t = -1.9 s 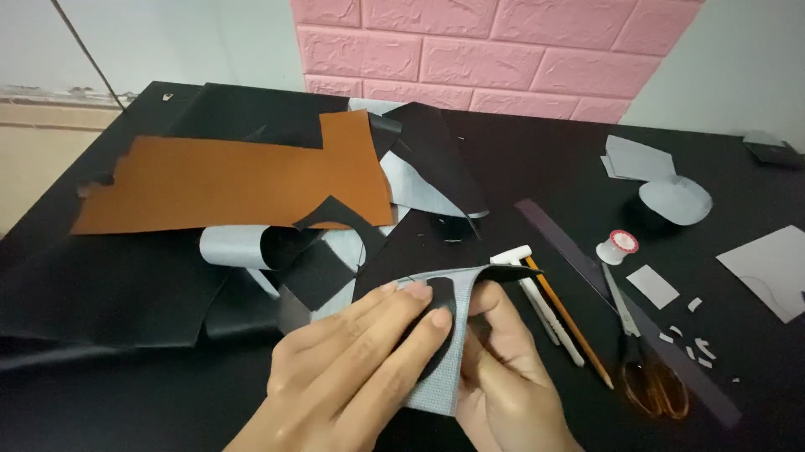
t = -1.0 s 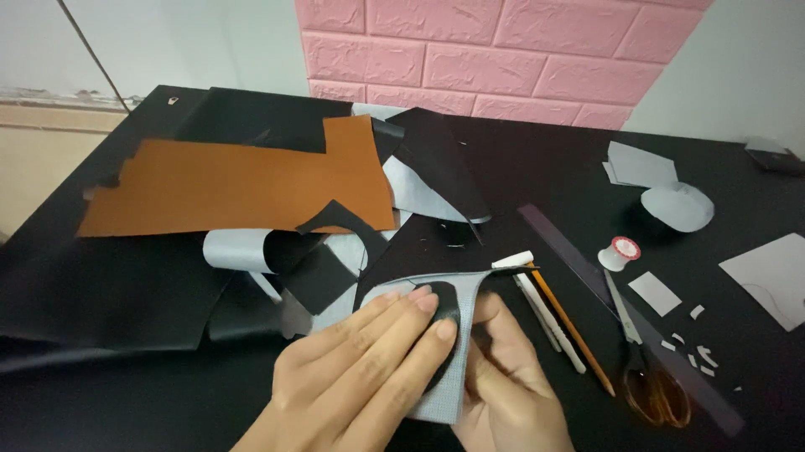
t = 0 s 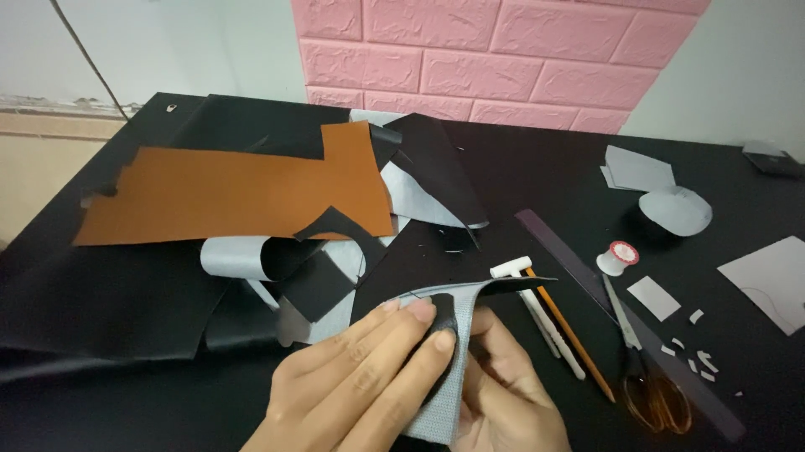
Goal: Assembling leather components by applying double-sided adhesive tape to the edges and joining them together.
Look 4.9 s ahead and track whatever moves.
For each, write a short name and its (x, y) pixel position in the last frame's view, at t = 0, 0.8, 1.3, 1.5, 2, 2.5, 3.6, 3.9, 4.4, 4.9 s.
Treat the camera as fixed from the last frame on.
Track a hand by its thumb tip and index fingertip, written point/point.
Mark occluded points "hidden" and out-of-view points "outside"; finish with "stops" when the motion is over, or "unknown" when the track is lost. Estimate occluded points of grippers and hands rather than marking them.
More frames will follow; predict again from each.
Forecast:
black leather piece with grey backing and rounded black patch: (455, 354) (455, 355) (455, 353) (457, 355) (465, 353) (436, 343) (453, 347) (421, 311) (458, 326) (477, 368)
left hand: (424, 378)/(447, 330) (440, 385)/(447, 338) (439, 405)/(447, 337) (434, 394)/(448, 341) (444, 372)/(454, 348) (431, 327)/(439, 320) (397, 342)/(445, 325) (407, 302)/(412, 287) (447, 361)/(457, 306) (443, 325)/(435, 306)
right hand: (454, 352)/(438, 315) (452, 361)/(437, 312) (449, 357)/(426, 313) (450, 349)/(417, 312) (466, 342)/(427, 312) (464, 325)/(458, 345) (466, 318)/(451, 324) (448, 316)/(424, 296) (468, 296)/(454, 299) (464, 323)/(449, 313)

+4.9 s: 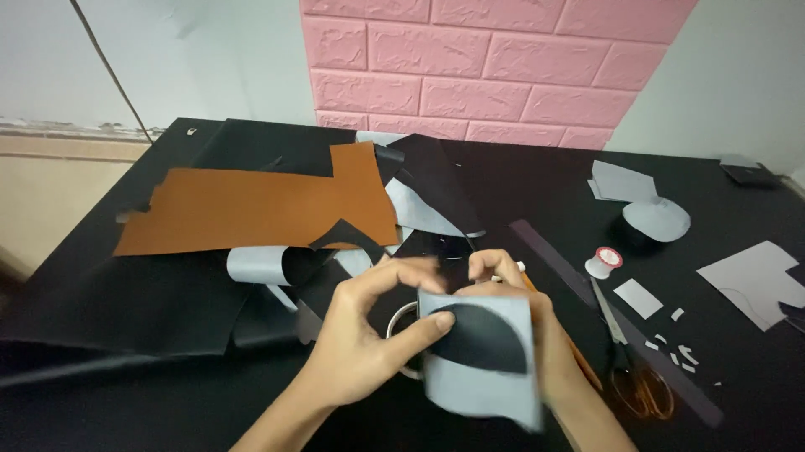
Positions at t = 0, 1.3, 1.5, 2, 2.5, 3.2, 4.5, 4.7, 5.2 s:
black leather piece with grey backing and rounded black patch: (478, 355) (456, 345) (453, 350) (451, 359) (420, 324) (428, 355) (438, 363) stops
sewing needle with black thread: hidden (485, 282) (485, 284) (460, 281) (478, 284) (503, 288) (460, 296) stops
left hand: (448, 315)/(440, 300) (452, 309)/(438, 338) (449, 311)/(427, 342) (450, 313)/(407, 341) (403, 283)/(401, 292) (424, 298)/(425, 293) (437, 305)/(435, 295) stops
right hand: (465, 319)/(452, 311) (505, 272)/(497, 277) (510, 277)/(498, 278) (473, 285)/(457, 284) (600, 229)/(592, 226) (517, 272)/(509, 270) (480, 311)/(470, 299) stops

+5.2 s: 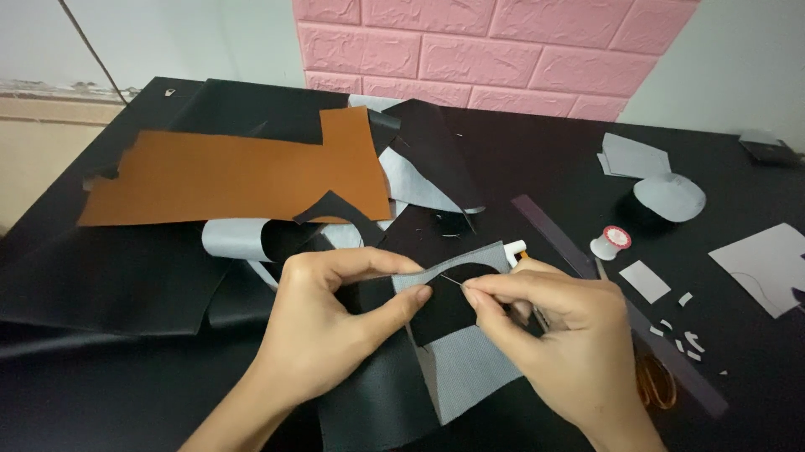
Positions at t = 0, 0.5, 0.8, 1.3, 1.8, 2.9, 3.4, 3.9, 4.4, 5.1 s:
black leather piece with grey backing and rounded black patch: (425, 354) (436, 320) (442, 259) (455, 261) (455, 258) (454, 260) (469, 278) (425, 289) (422, 316) (423, 312)
left hand: (428, 290)/(430, 279) (415, 292)/(425, 279) (415, 321)/(425, 284) (422, 334)/(430, 295) (401, 345)/(431, 301) (413, 339)/(434, 301) (436, 327)/(454, 322) (428, 316)/(423, 252) (423, 280)/(405, 253) (433, 267)/(413, 270)
right hand: (475, 295)/(463, 282) (466, 290)/(455, 283) (453, 286)/(435, 279) (454, 297)/(436, 285) (464, 306)/(446, 307) (455, 297)/(429, 291) (494, 272)/(479, 272) (471, 283)/(457, 284) (464, 274)/(445, 272) (461, 268)/(465, 231)

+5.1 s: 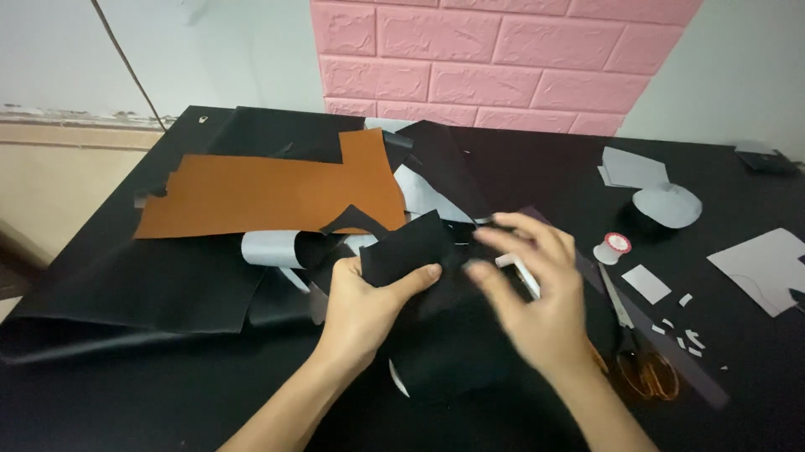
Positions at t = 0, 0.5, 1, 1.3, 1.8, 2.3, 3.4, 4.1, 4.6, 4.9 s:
black leather piece with grey backing and rounded black patch: (440, 308) (432, 307) (376, 260) (393, 273) (432, 302) (440, 329) (478, 287) (460, 327) stops
left hand: (448, 267)/(430, 271) (438, 267)/(421, 272) (357, 211)/(341, 224) (390, 232)/(375, 222) (436, 272)/(408, 285) (453, 292)/(426, 296) (452, 281)/(445, 278) (454, 285)/(453, 275) stops
right hand: (473, 267)/(476, 235) (579, 229)/(578, 239) (588, 233)/(582, 229) (535, 233)/(533, 241) (487, 270)/(476, 274) (497, 270)/(487, 280) (543, 256)/(546, 230) (484, 298)/(475, 280) (486, 302)/(476, 292) (487, 301)/(477, 291)

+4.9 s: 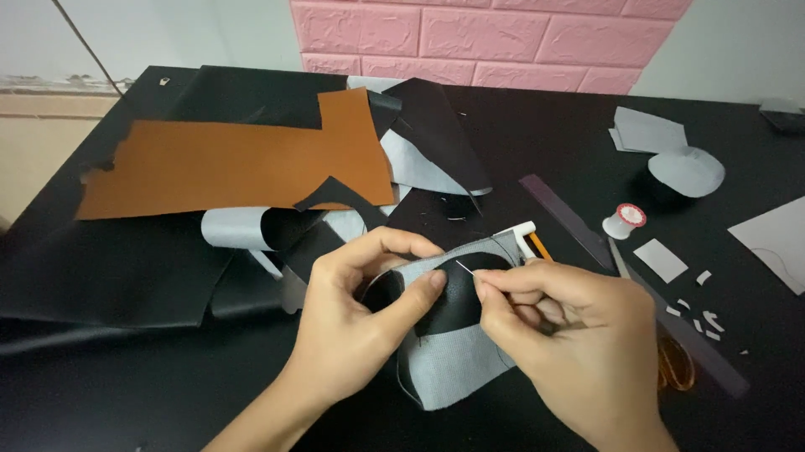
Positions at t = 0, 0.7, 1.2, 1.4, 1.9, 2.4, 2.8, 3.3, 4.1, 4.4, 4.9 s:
black leather piece with grey backing and rounded black patch: (449, 326) (448, 331) (449, 328) (449, 327) (455, 298) (544, 329) (482, 327) (453, 324) (409, 296) (414, 296) (419, 304)
sewing needle with black thread: (465, 267) (465, 268) (466, 267) (464, 267) (451, 266) (460, 267) (467, 267) (473, 257) (470, 246) (469, 240) (457, 251)
left hand: (442, 274)/(442, 259) (443, 274)/(444, 263) (443, 275)/(444, 264) (443, 276)/(444, 263) (434, 285)/(438, 288) (394, 240)/(399, 171) (435, 271)/(426, 271) (435, 259)/(414, 295) (406, 237)/(399, 269) (418, 243)/(414, 262) (424, 247)/(417, 275)
right hand: (482, 290)/(471, 279) (481, 291)/(472, 276) (482, 290)/(471, 280) (481, 290)/(472, 276) (467, 290)/(458, 292) (507, 260)/(478, 260) (489, 262)/(471, 282) (488, 260)/(475, 273) (690, 198)/(681, 188) (486, 255)/(476, 264) (472, 269)/(466, 268)

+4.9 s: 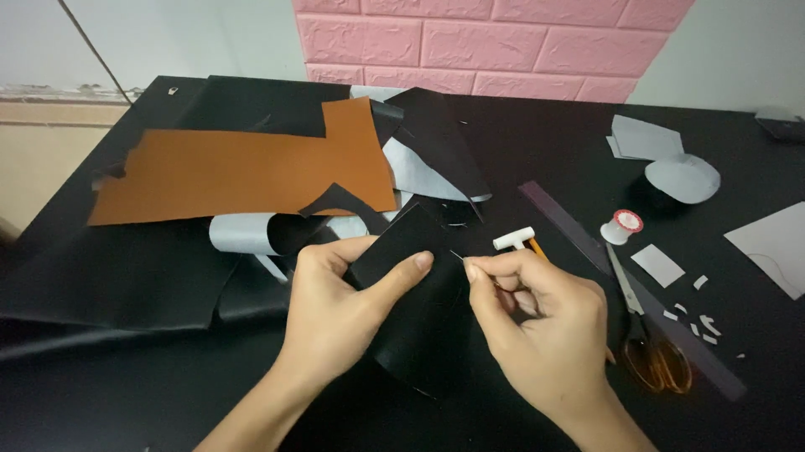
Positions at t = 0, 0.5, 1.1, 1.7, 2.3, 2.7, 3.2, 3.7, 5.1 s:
black leather piece with grey backing and rounded black patch: (421, 308) (423, 312) (462, 303) (462, 302) (498, 341) (517, 313) (477, 347) (443, 335) (361, 269)
left hand: (426, 252)/(420, 279) (430, 258)/(417, 291) (438, 315)/(450, 294) (450, 344)/(478, 316) (391, 391)/(467, 288) (450, 288)/(438, 300) (440, 277)/(438, 283) (435, 272)/(427, 292) (347, 214)/(345, 215)
right hand: (472, 274)/(466, 272) (475, 273)/(466, 275) (477, 263)/(463, 268) (489, 282)/(484, 289) (513, 282)/(501, 288) (476, 314)/(463, 309) (427, 310)/(413, 293) (459, 285)/(436, 255) (570, 219)/(569, 227)

